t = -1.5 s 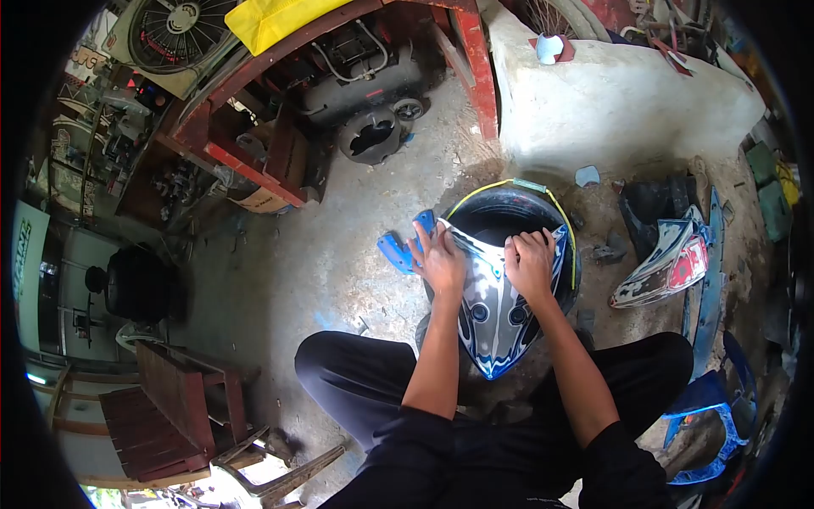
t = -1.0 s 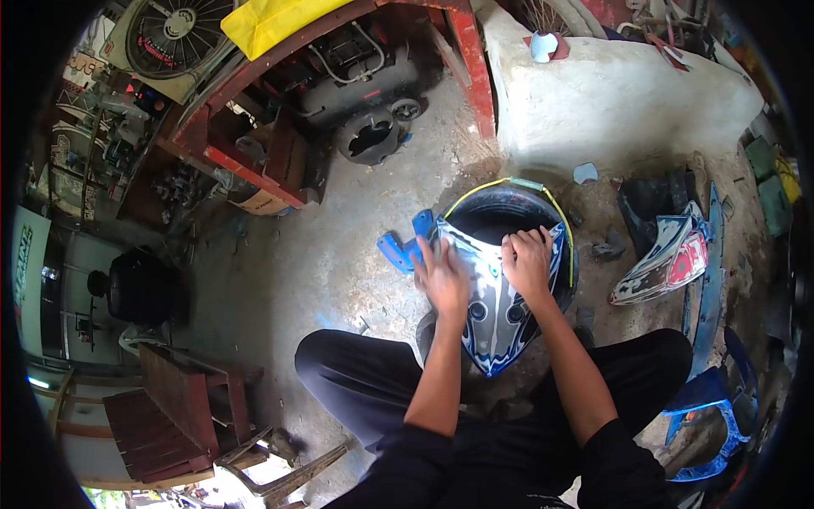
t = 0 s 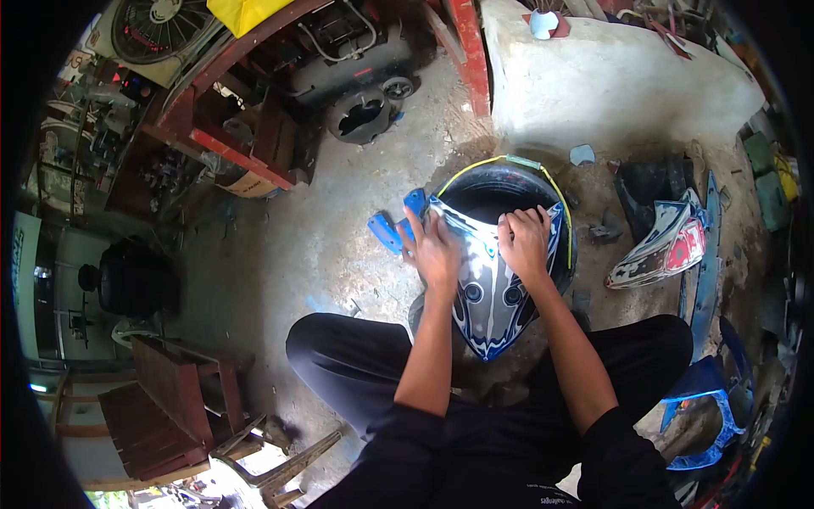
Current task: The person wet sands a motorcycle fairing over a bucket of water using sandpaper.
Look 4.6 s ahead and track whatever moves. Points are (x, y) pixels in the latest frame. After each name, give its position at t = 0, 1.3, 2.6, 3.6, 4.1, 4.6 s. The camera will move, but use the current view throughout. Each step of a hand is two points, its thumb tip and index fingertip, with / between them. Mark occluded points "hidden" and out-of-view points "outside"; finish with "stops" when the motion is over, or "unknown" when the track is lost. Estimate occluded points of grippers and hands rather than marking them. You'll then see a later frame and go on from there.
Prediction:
left hand: (442, 220)/(433, 210) (449, 227)/(440, 215) (442, 228)/(434, 216) (453, 245)/(445, 228) (458, 242)/(447, 225) (484, 261)/(468, 240)

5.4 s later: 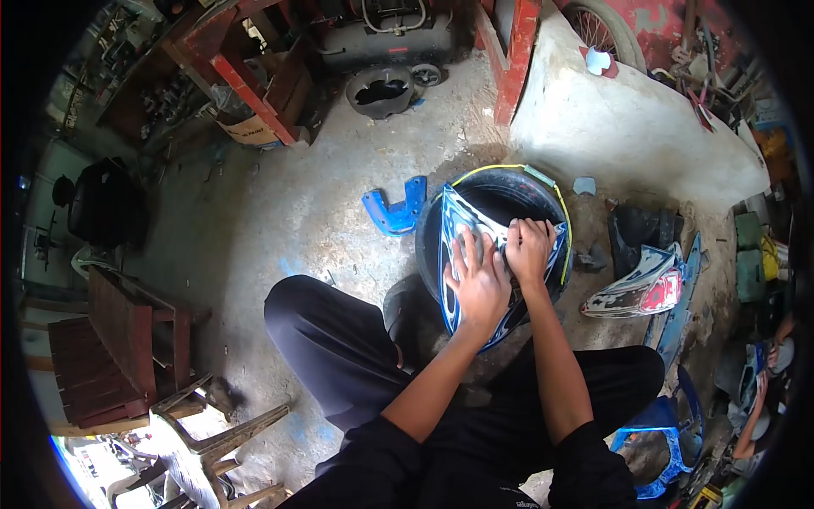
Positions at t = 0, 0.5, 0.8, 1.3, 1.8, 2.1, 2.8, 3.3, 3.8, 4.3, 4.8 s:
left hand: (497, 256)/(485, 236) (481, 234)/(471, 216) (491, 248)/(481, 227) (486, 250)/(479, 226) (467, 236)/(458, 215) (481, 245)/(475, 223) (489, 246)/(483, 224) (491, 237)/(473, 217) (493, 244)/(473, 224) (489, 239)/(472, 221) (481, 234)/(464, 215)

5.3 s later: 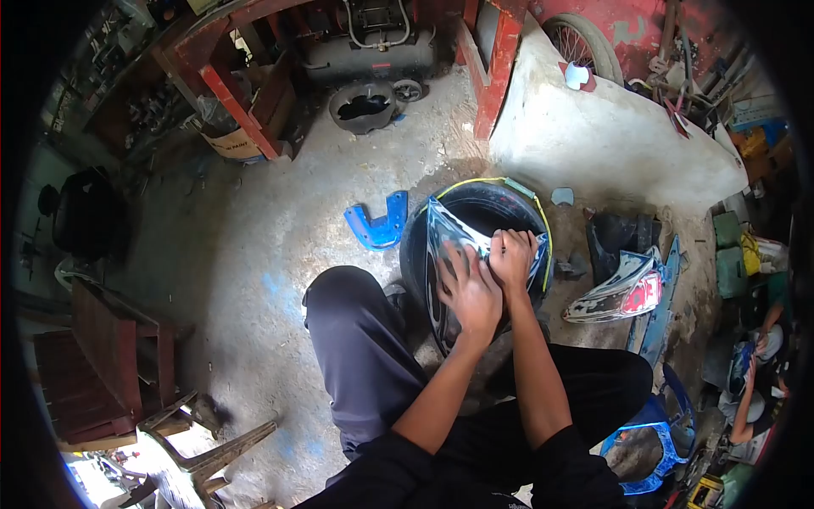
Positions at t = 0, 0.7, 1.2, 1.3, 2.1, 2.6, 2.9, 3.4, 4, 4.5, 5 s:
left hand: (482, 263)/(466, 246) (479, 262)/(463, 242) (476, 246)/(459, 229) (474, 254)/(457, 236) (469, 241)/(452, 225) (467, 244)/(451, 230) (481, 274)/(466, 254) (453, 276)/(442, 258) (446, 244)/(435, 229) (444, 226)/(433, 213) (445, 232)/(434, 218)

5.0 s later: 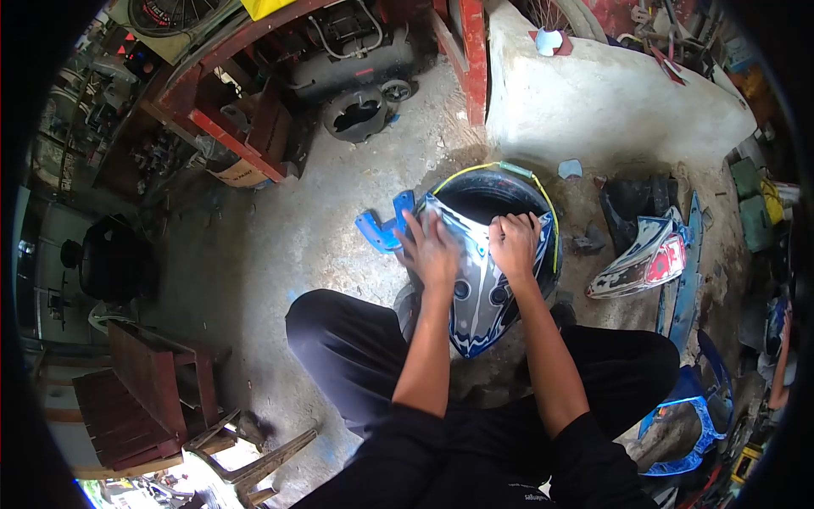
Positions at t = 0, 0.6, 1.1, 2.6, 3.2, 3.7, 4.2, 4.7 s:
blue, white and grey triangular motorcycle fairing: (481, 271) (482, 273) (509, 282) (516, 259) (519, 261) (518, 263) (525, 259) (518, 265)
reddish-brown sandpaper piece: hidden (430, 249) (463, 255) (486, 231) (487, 239) (456, 238) (526, 222) hidden
left hand: (441, 228)/(430, 216) (440, 255)/(433, 243) (466, 250)/(459, 266) (471, 227)/(480, 228) (488, 238)/(479, 249) (461, 243)/(463, 247) (523, 231)/(515, 246) (465, 242)/(462, 245)
right hand: (495, 223)/(497, 230) (519, 258)/(550, 254) (550, 258)/(539, 251) (544, 243)/(550, 246) (545, 245)/(553, 246) (546, 246)/(552, 247) (544, 246)/(550, 247) (548, 250)/(558, 244)

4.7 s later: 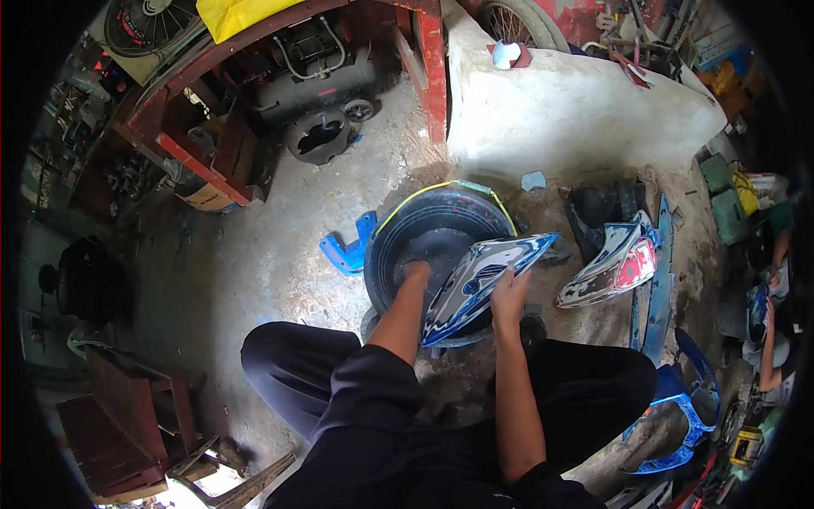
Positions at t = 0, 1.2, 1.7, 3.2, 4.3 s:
blue, white and grey triangular motorcycle fairing: (480, 282) (475, 281) (466, 272) (446, 275) (445, 272)
reddish-brown sandpaper piece: hidden (436, 244) (410, 238) (395, 227) (403, 233)
left hand: (427, 261)/(426, 264) (435, 252)/(433, 254) (407, 248)/(405, 251) (417, 227)/(397, 216) (423, 237)/(409, 222)
right hand: (509, 267)/(520, 259) (512, 264)/(520, 256) (530, 261)/(517, 249) (440, 237)/(451, 222) (446, 233)/(450, 223)

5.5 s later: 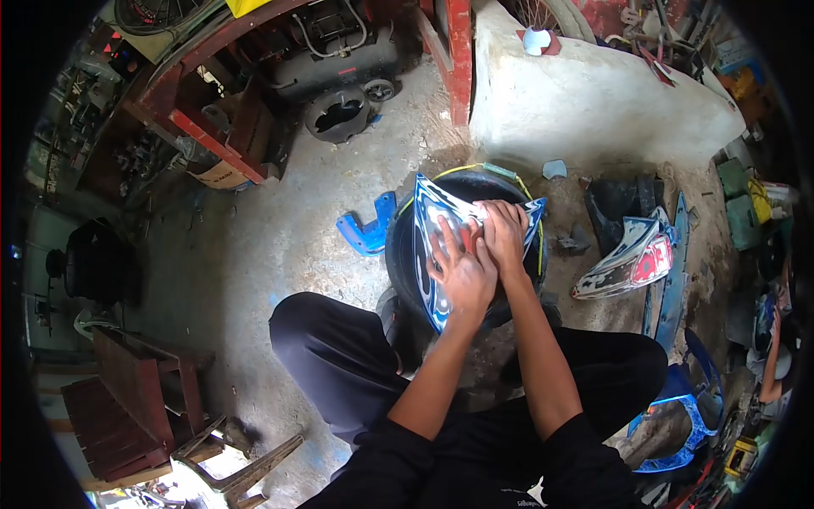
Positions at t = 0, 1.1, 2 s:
reddish-brown sandpaper piece: (468, 238) (417, 220) (414, 220)
left hand: (480, 244)/(467, 224) (432, 222)/(416, 210) (427, 225)/(416, 211)
right hand: (485, 213)/(479, 204) (463, 223)/(477, 216) (464, 221)/(477, 216)

